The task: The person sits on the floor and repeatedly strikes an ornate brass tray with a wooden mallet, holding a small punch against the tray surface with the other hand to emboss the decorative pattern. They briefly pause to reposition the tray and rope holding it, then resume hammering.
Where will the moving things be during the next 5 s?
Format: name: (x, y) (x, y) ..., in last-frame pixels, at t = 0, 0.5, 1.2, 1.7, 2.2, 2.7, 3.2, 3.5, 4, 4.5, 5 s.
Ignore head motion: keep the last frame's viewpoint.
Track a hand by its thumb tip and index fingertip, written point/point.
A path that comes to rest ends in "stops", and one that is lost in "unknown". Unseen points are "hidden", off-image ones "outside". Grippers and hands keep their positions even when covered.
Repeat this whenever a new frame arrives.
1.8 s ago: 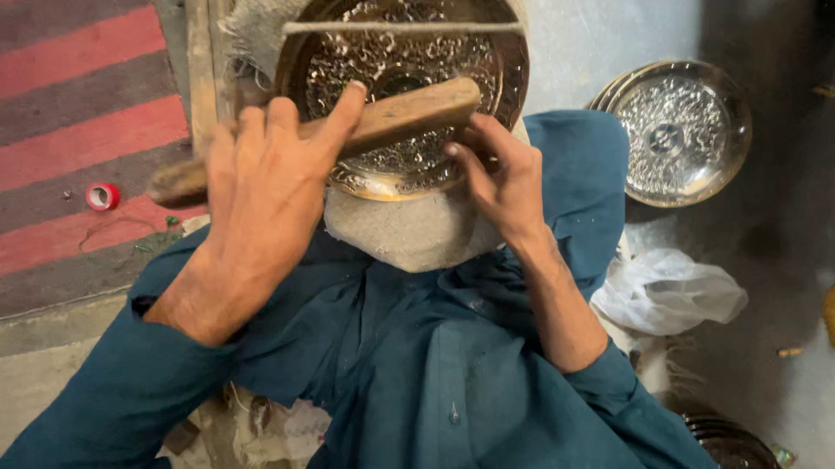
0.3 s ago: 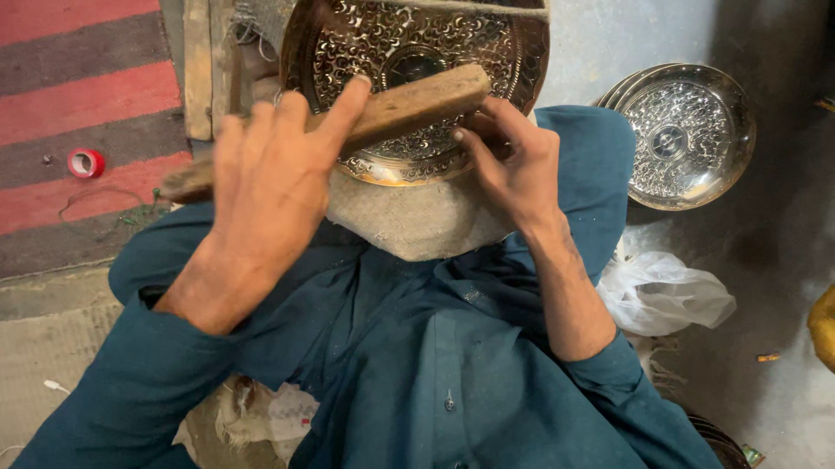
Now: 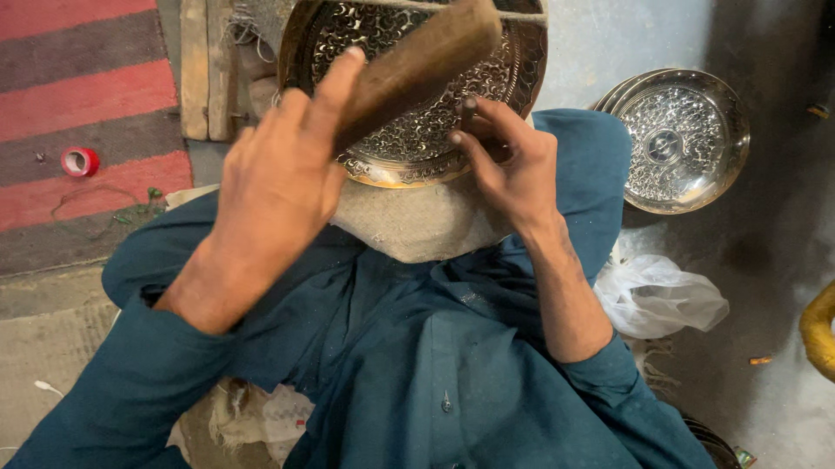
wooden mallet stick: (359, 102) (333, 119) (353, 94) (348, 133) (356, 110) (333, 128) (332, 131) (347, 104) (342, 91) (355, 136) (366, 106)
small metal punch: (466, 119) (465, 118) (465, 116) (475, 113) (476, 112) (474, 120) (474, 119) (470, 114) (467, 117) (480, 112) (481, 107)
left hand: (334, 164)/(348, 59) (318, 139)/(360, 62) (319, 146)/(344, 47) (330, 184)/(345, 86) (335, 167)/(345, 57) (311, 141)/(364, 60) (303, 138)/(354, 66) (315, 152)/(342, 59) (330, 148)/(322, 48) (332, 186)/(347, 95) (340, 170)/(346, 65)
right hand: (459, 136)/(470, 99) (459, 136)/(467, 98) (461, 134)/(470, 98) (471, 130)/(480, 93) (467, 131)/(478, 93) (466, 133)/(477, 101) (466, 135)/(472, 101) (466, 132)/(472, 95) (463, 131)/(467, 101) (474, 129)/(483, 90) (475, 127)/(486, 90)

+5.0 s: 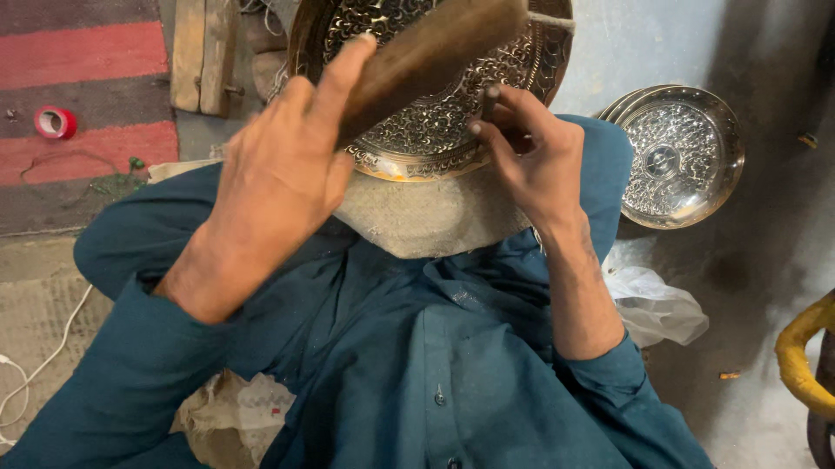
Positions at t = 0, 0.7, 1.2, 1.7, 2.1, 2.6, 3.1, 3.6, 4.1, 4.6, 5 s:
wooden mallet stick: (372, 94) (352, 107) (338, 120) (345, 101) (357, 105) (374, 92) (353, 122) (351, 132) (371, 96) (363, 90) (369, 129)
left hand: (339, 157)/(356, 49) (319, 123)/(362, 54) (304, 120)/(370, 55) (316, 139)/(361, 45) (325, 163)/(338, 59) (350, 159)/(353, 60) (328, 141)/(377, 65) (317, 142)/(376, 66) (338, 154)/(346, 52) (333, 157)/(333, 51) (340, 182)/(353, 93)
right hand: (479, 126)/(493, 88) (475, 128)/(488, 90) (477, 130)/(483, 92) (476, 126)/(488, 95) (494, 125)/(490, 82) (487, 121)/(497, 85) (487, 122)/(498, 89) (483, 124)/(494, 102) (485, 124)/(490, 85) (484, 121)/(489, 89) (494, 118)/(503, 75)

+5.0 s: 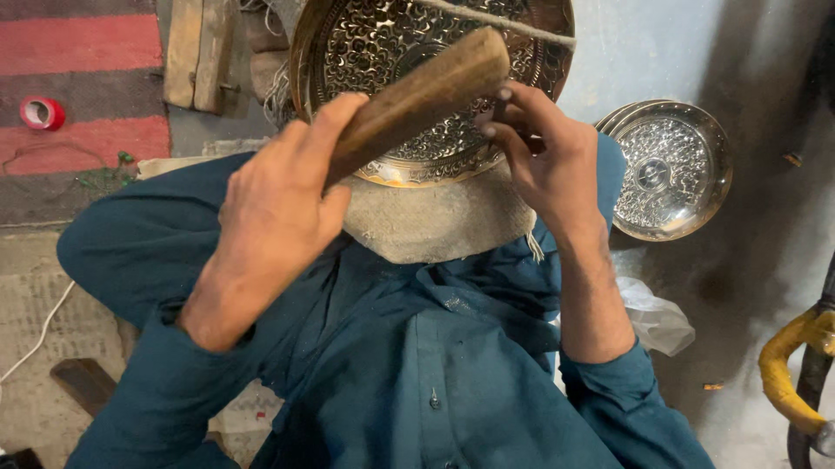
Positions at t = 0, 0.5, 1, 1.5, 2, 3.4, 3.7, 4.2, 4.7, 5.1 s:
wooden mallet stick: (367, 133) (356, 131) (356, 137) (361, 118) (348, 135) (304, 288) (302, 354) (324, 337) stops
small metal punch: (498, 109) (496, 111) (494, 115) (493, 110) (492, 115) (601, 140) (562, 160) (594, 117) (590, 63) (596, 154)
left hand: (336, 185)/(352, 96) (331, 160)/(369, 74) (324, 142)/(369, 80) (327, 148)/(359, 72) (315, 141)/(357, 79) (303, 315)/(326, 249) (294, 348)/(307, 316) (325, 147)/(304, 129) (291, 71)/(290, 49) (267, 70)/(255, 84)
right hand: (491, 126)/(501, 84) (488, 127)/(499, 90) (488, 129)/(493, 92) (487, 129)/(496, 92) (488, 129)/(493, 90) (593, 139)/(608, 124) (510, 172)/(558, 148) (571, 100)/(579, 70) (567, 43)/(554, 51) (576, 128)/(572, 159)

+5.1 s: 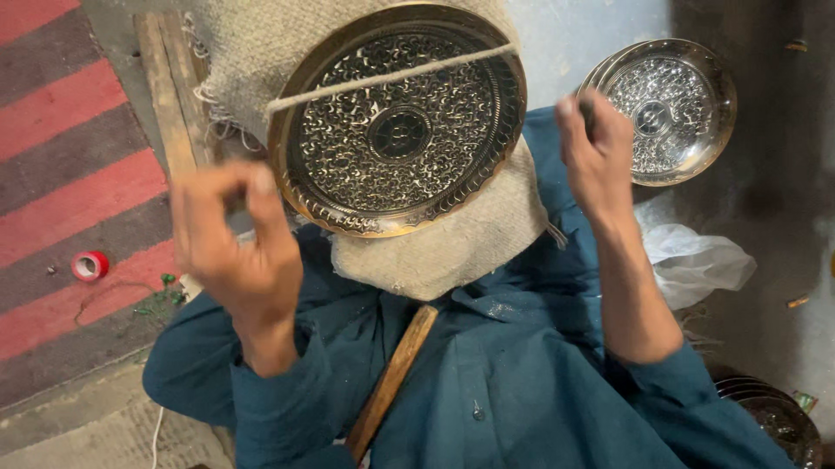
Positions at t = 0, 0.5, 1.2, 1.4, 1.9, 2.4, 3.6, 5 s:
wooden mallet stick: (389, 384) (386, 381) (372, 353) (326, 306) (338, 204) (358, 176) (342, 180) (382, 155)
small metal punch: (587, 117) (591, 164) (457, 145) (454, 146) (446, 159) stops
left hand: (260, 171)/(254, 187) (383, 353)/(372, 349) (365, 370)/(366, 329) (339, 319)/(311, 271) (299, 246)/(309, 155) (312, 210)/(336, 115) (309, 176)/(365, 104) (318, 185)/(343, 73)
right hand: (558, 100)/(565, 130) (585, 167)/(585, 151) (442, 163)/(446, 143) (445, 164)/(448, 135) (441, 175)/(450, 141) (436, 177)/(447, 141) (434, 178)/(440, 149) (433, 176)/(440, 147)

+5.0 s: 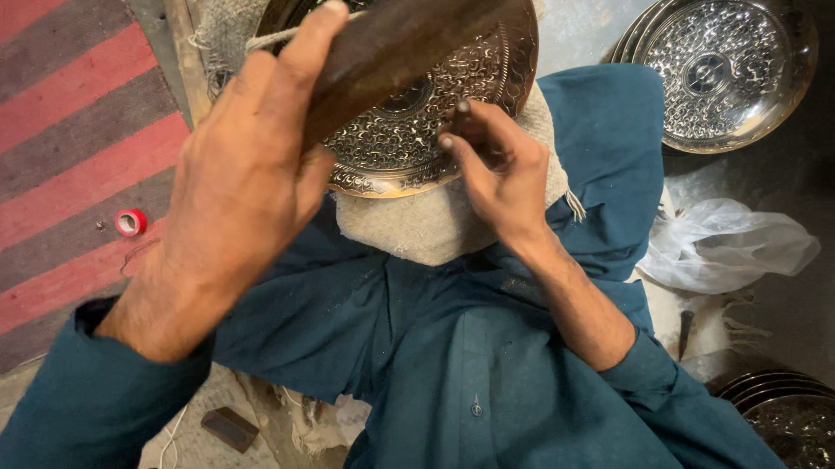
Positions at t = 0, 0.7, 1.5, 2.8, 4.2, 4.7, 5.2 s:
wooden mallet stick: (333, 85) (347, 150) (308, 146) (302, 138) (335, 130) (309, 151) (332, 123)
small metal punch: (458, 122) (467, 122) (464, 124) (464, 118) (472, 111) (470, 116) (472, 110)
left hand: (316, 141)/(333, 13) (324, 208)/(334, 104) (300, 155)/(347, 72) (281, 150)/(330, 64) (321, 173)/(331, 65) (298, 153)/(345, 69) (309, 158)/(331, 69)
right hand: (450, 140)/(457, 108) (461, 138)/(467, 103) (459, 136)/(464, 102) (460, 136)/(464, 101) (463, 128)/(472, 91) stops

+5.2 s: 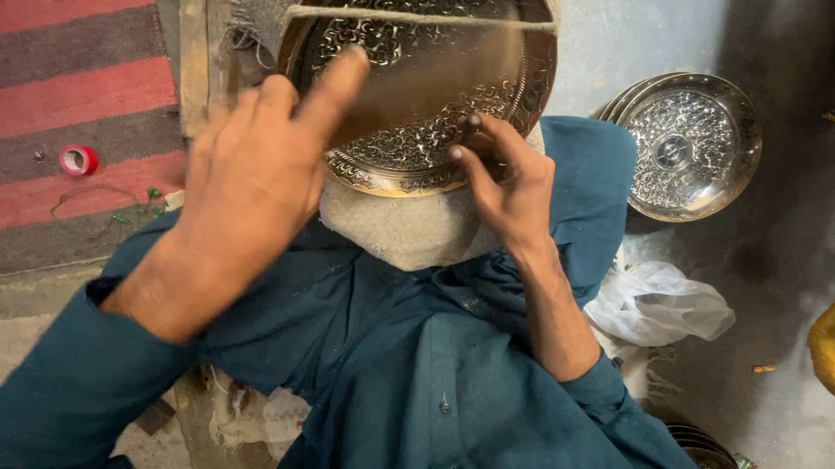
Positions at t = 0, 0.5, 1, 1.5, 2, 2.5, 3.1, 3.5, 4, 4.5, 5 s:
wooden mallet stick: (337, 111) (308, 121) (281, 136) (347, 120) (357, 118) (319, 135) (319, 131) (310, 134) (300, 139) (352, 137) (336, 142)
left hand: (304, 139)/(350, 59) (283, 126)/(351, 51) (279, 128)/(337, 66) (320, 167)/(348, 69) (315, 167)/(345, 76) (295, 137)/(361, 66) (296, 136)/(361, 63) (290, 135)/(350, 67) (289, 137)/(340, 67) (327, 176)/(348, 94) (307, 143)/(365, 75)
right hand: (456, 151)/(470, 116) (459, 148)/(475, 114) (461, 145)/(475, 112) (465, 146)/(477, 113) (463, 145)/(477, 109) (464, 146)/(474, 112) (463, 147)/(473, 115) (461, 145)/(472, 113) (464, 142)/(473, 105) (469, 143)/(484, 112) (468, 138)/(483, 106)

